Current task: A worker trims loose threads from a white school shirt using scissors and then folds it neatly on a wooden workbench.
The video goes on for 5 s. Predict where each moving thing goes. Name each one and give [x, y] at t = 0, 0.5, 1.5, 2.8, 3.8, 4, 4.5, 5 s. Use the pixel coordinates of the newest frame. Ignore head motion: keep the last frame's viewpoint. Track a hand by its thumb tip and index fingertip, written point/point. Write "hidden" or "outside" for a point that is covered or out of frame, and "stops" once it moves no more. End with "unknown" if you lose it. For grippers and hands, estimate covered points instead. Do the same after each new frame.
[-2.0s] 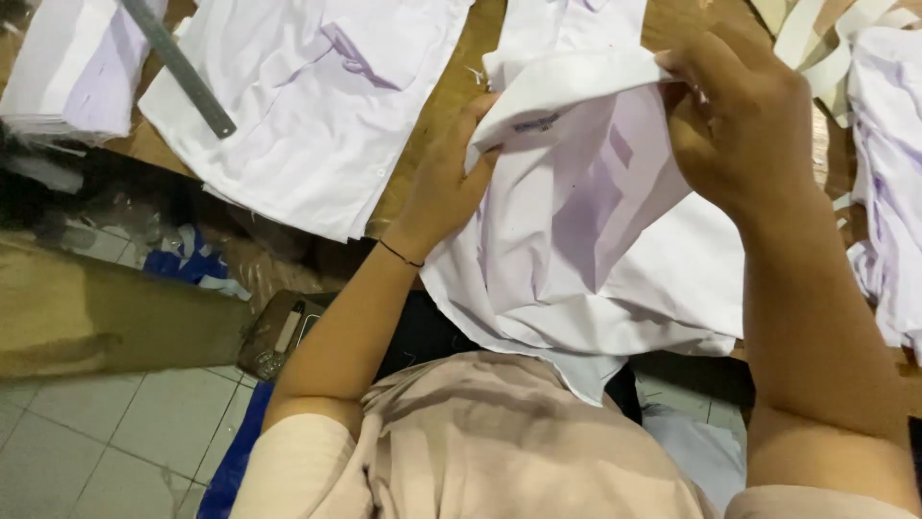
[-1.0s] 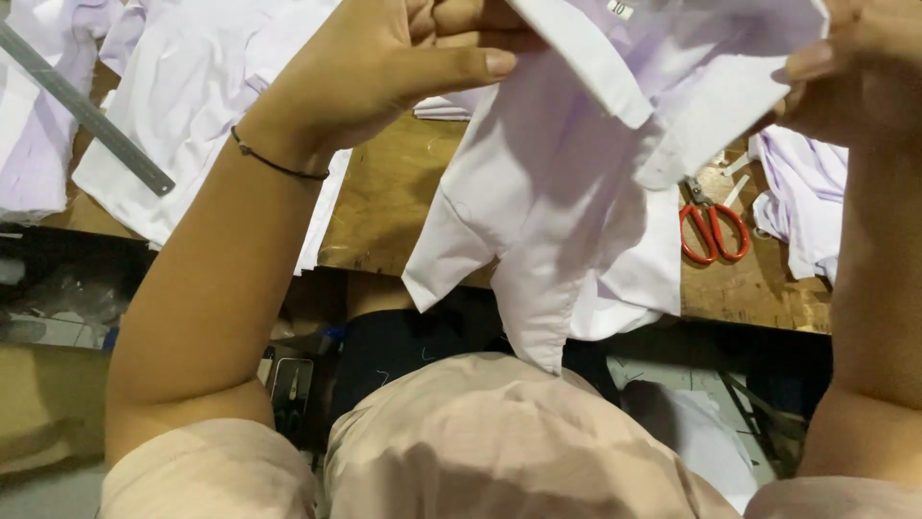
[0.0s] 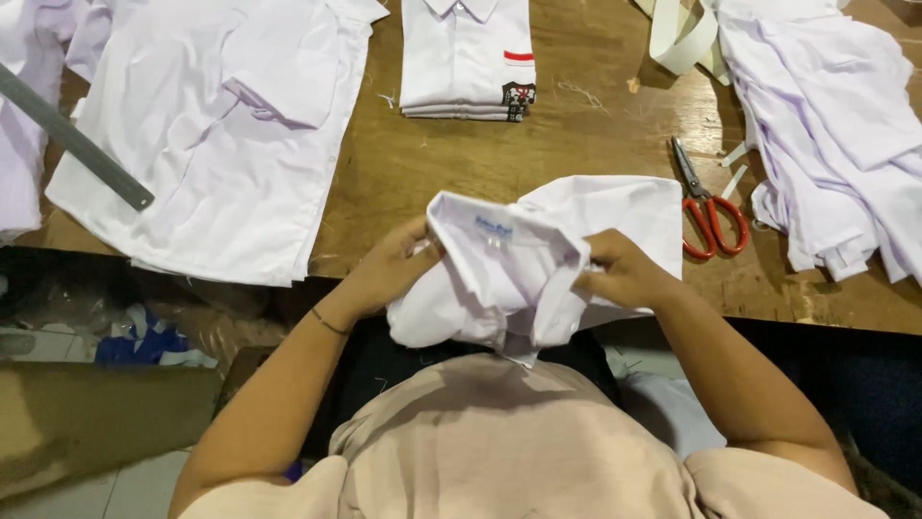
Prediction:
white school shirt with badge: [526, 274] [570, 404] [508, 237] [513, 233] [510, 231] stops
left hand: [450, 241]/[465, 222] [437, 354]/[473, 320] [478, 215]/[471, 187] [495, 164]/[497, 158] [506, 164]/[500, 160] [506, 168]/[501, 169] stops
right hand: [565, 275]/[571, 279] [753, 416]/[709, 419] [549, 135]/[586, 113] [518, 156]/[519, 156] [516, 159]/[520, 160] [514, 162]/[519, 165] [512, 166]/[519, 169] [509, 171]/[510, 157]

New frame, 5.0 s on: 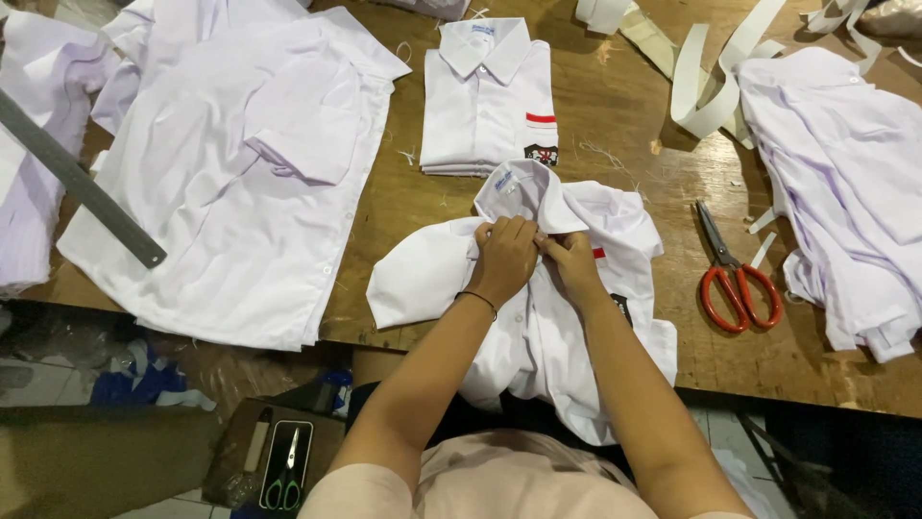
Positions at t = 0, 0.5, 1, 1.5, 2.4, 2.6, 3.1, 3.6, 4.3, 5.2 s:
right hand: [535, 235]/[536, 220] [537, 231]/[540, 229] [538, 226]/[542, 222] [543, 228]/[547, 222] [546, 228]/[546, 227] [543, 228]/[546, 235] [539, 232]/[545, 235] [536, 234]/[546, 239] [544, 229]/[555, 237] [552, 231]/[556, 230]

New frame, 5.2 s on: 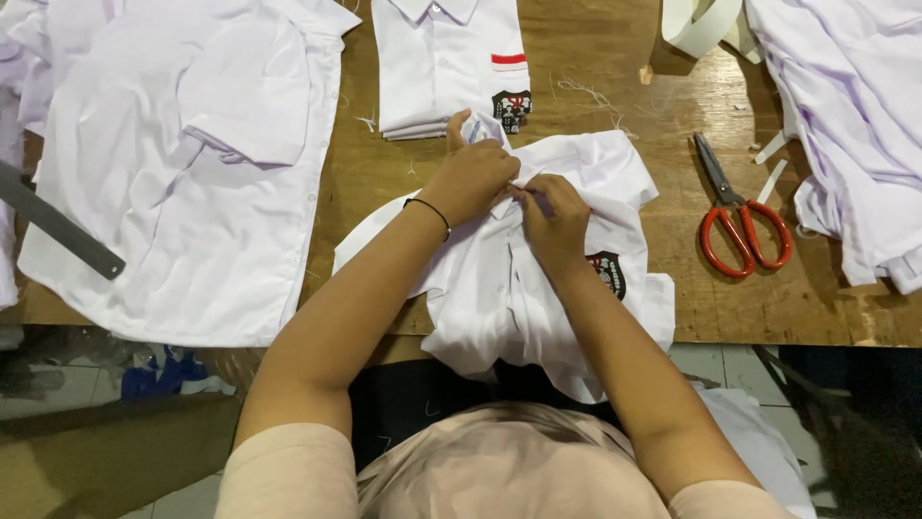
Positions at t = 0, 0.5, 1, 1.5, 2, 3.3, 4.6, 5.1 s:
left hand: [509, 201]/[505, 185] [521, 189]/[508, 181] [517, 182]/[506, 176] stops
right hand: [521, 191]/[524, 190] [523, 186]/[527, 185] [524, 181]/[528, 180] [535, 175]/[534, 179] [535, 177]/[530, 179] [542, 181]/[535, 185] [530, 181]/[531, 187] [527, 182]/[531, 182]

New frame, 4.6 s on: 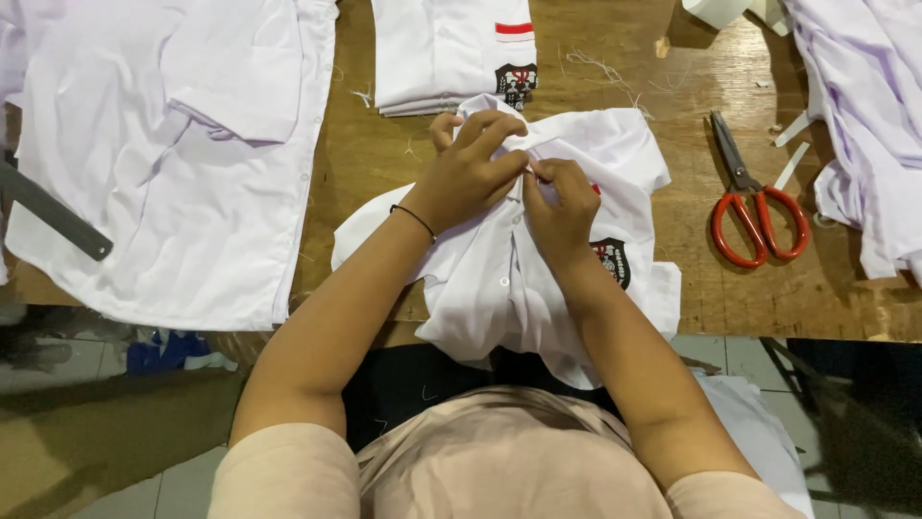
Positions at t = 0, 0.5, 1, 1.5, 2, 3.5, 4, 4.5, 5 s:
white school shirt with badge: [517, 242] [514, 244] [510, 247] [500, 253] [503, 272] [639, 295] [517, 267] [512, 256] [518, 250]
left hand: [523, 163]/[516, 164] [522, 164]/[521, 163] [473, 179]/[468, 168] [463, 162]/[455, 162] [460, 195]/[442, 177] unknown
right hand: [533, 166]/[534, 173] [530, 168]/[534, 168] [554, 161]/[541, 158] [562, 138]/[549, 142] [600, 190]/[579, 188] outside [562, 145]/[575, 118] [492, 199]/[514, 184] [526, 180]/[527, 178]

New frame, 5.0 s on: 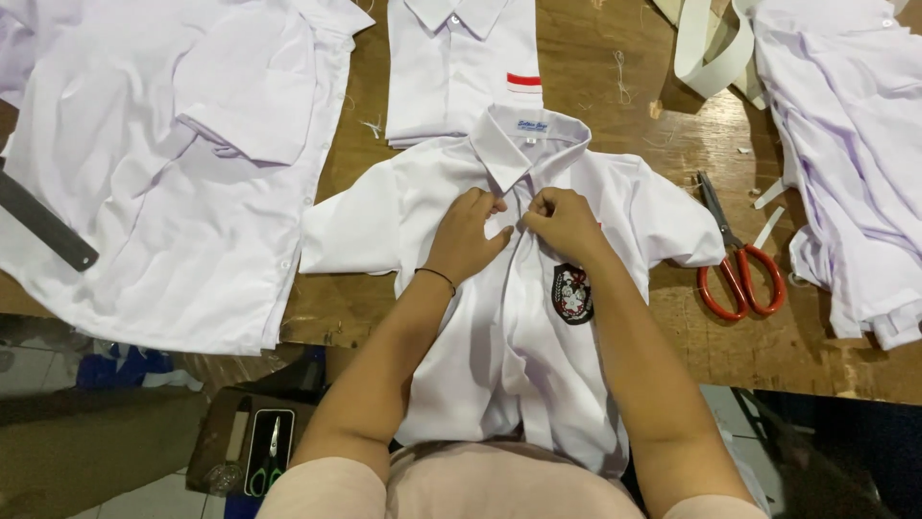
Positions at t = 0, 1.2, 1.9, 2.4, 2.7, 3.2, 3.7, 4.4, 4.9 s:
left hand: [508, 229]/[501, 212] [518, 212]/[518, 205] [515, 212]/[515, 207] [514, 217]/[516, 208] [515, 216]/[517, 208] [514, 213]/[515, 205] [512, 213]/[513, 204] [513, 213]/[513, 192] [514, 211]/[522, 199]
right hand: [530, 221]/[531, 218] [527, 218]/[531, 199] [530, 216]/[532, 213] [532, 216]/[534, 214] [521, 218]/[524, 217] [526, 206]/[528, 208] [514, 216]/[523, 206] stops

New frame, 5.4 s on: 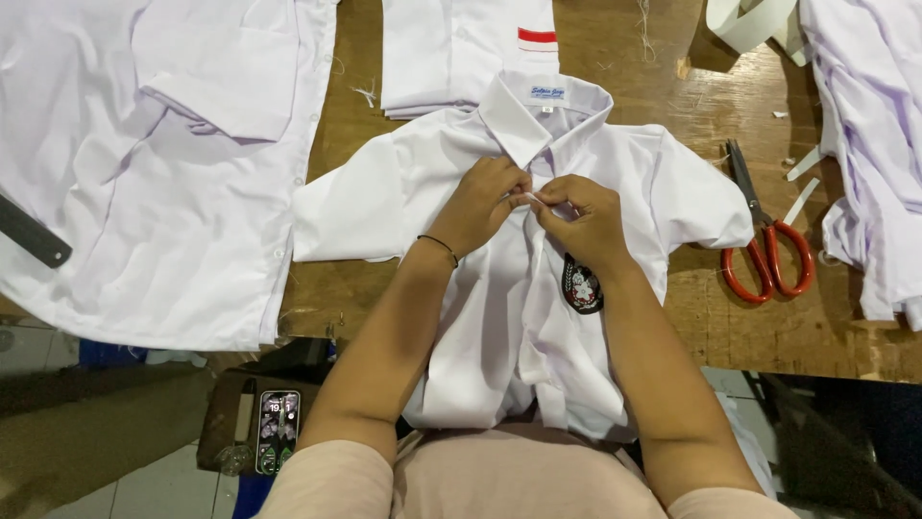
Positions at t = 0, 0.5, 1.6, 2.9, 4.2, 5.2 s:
left hand: [533, 199]/[529, 192] [530, 188]/[532, 188] [536, 195]/[527, 198] [479, 160]/[472, 142] [571, 362]/[584, 315] [467, 162]/[466, 162]
right hand: [530, 204]/[538, 198] [534, 200]/[540, 186] [547, 193]/[549, 192] [596, 161]/[594, 130] [550, 246]/[569, 235] [548, 245]/[559, 248]

